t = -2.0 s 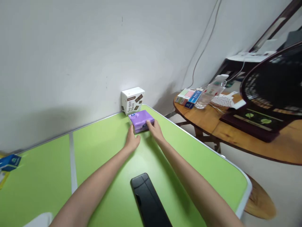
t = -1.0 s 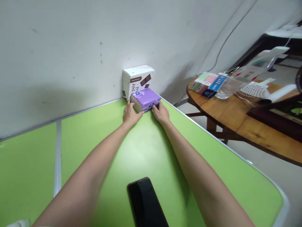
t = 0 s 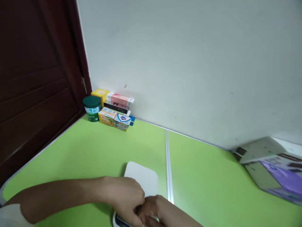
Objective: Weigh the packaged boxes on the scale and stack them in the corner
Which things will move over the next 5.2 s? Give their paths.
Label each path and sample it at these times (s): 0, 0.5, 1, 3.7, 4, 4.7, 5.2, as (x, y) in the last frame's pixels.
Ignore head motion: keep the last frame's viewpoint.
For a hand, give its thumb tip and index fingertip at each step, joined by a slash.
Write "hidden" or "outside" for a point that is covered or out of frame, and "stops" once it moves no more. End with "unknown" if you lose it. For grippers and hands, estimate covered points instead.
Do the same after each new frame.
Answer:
white and blue soap box: (123, 119) (123, 119) (126, 122) outside (291, 205) stops
yellow and white soap box: (121, 126) (121, 126) (121, 126) (121, 126) (121, 126) (121, 122) (138, 159)
left hand: (140, 226)/(129, 212) (118, 142)/(122, 138) (119, 146)/(122, 147) unknown

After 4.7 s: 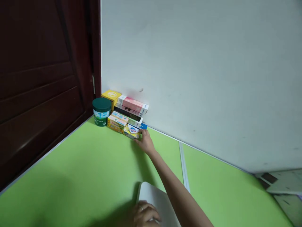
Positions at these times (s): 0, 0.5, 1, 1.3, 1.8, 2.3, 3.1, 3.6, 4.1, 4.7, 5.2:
yellow and white soap box: (133, 131) (160, 189) (164, 222) outside outside outside outside stops
orange and pink soap pack: (118, 122) (118, 122) (118, 122) (118, 122) (118, 122) (118, 122) (118, 122) (118, 122) (118, 121) (119, 130) (150, 177)
left hand: outside (127, 197)/(134, 178) (143, 217)/(157, 199) outside/(208, 225) outside outside outside (122, 147)/(123, 129) (114, 129)/(108, 118) (119, 140)/(109, 127) (141, 190)/(135, 164)
right hand: (135, 140)/(137, 131) (168, 207)/(166, 183) outside/(187, 217) outside outside outside outside (134, 166)/(131, 152) (121, 133)/(123, 121) (128, 136)/(127, 123) (168, 193)/(168, 183)

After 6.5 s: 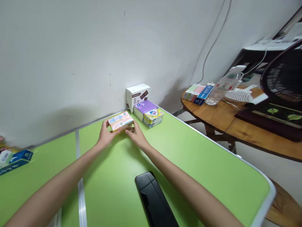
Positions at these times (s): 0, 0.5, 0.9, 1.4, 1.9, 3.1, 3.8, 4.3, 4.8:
orange and pink soap pack: (121, 121) (123, 107) (124, 109) stops
pink toothpaste box: outside outside outside outside outside outside outside (112, 156) (112, 125)
left hand: (119, 131)/(111, 121) (121, 113)/(116, 106) (120, 121)/(119, 115) (49, 219)/(65, 204) outside outside outside (98, 171)/(97, 155) (99, 134)/(99, 124)
right hand: (125, 130)/(128, 117) (120, 119)/(125, 106) (120, 125)/(119, 115) outside outside (22, 209)/(45, 186) outside/(60, 218) (131, 151)/(130, 150) (122, 127)/(122, 123)

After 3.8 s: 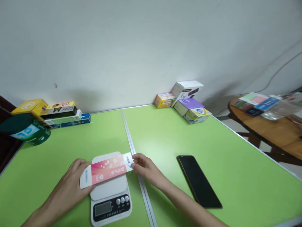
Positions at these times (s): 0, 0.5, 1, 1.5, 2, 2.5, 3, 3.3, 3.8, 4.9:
pink toothpaste box: (107, 170) (166, 134) (158, 111) (146, 102) (148, 105) (148, 104) (146, 104) (146, 106) stops
silver and black toothpaste box: (59, 112) (59, 112) (59, 112) (59, 112) (59, 112) (59, 112) (59, 112) (59, 112) (59, 112) (72, 136)
left hand: (92, 179)/(93, 166) (152, 141)/(149, 130) (146, 115)/(147, 107) (140, 109)/(140, 100) (137, 109)/(135, 102) (136, 107)/(137, 105) (138, 109)/(135, 103) (136, 131)/(137, 125) (87, 154)/(90, 150) (65, 133)/(71, 131)
right hand: (132, 162)/(132, 160) (184, 135)/(182, 134) (168, 114)/(167, 111) (152, 110)/(153, 103) (157, 112)/(156, 104) (155, 112)/(155, 105) (152, 114)/(151, 106) (139, 126)/(137, 125) (88, 149)/(86, 148) (78, 133)/(78, 129)

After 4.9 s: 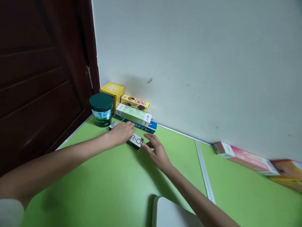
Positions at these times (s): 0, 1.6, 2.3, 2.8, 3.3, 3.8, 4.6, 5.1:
light green toothpaste box: (134, 114) outside (267, 160) (254, 152) (253, 154) (254, 157) stops
silver and black toothpaste box: (127, 135) (122, 132) (122, 132) (122, 132) (122, 132) (122, 132) (140, 151) outside
left hand: (129, 132)/(132, 132) outside/(155, 206) (249, 164)/(250, 147) (233, 154)/(229, 147) unknown
right hand: (143, 141)/(141, 134) outside outside (278, 184)/(298, 172) (270, 186)/(269, 169) outside (153, 164)/(151, 152) outside

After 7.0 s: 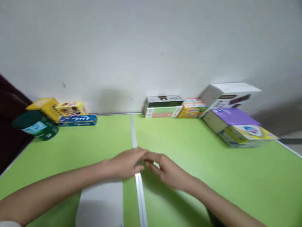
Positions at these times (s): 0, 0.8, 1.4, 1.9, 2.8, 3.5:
blue toothpaste box: (78, 120) (79, 122) (95, 135) (102, 184) (147, 149) (153, 148)
left hand: (144, 166)/(149, 156) (79, 131)/(83, 122) (75, 144)/(77, 131) (70, 201)/(78, 176) (132, 155)/(132, 140) (149, 115)/(146, 106)
right hand: (146, 163)/(138, 165) (93, 130)/(91, 120) (100, 136)/(100, 128) (122, 192)/(115, 169) (181, 163)/(175, 144) unknown

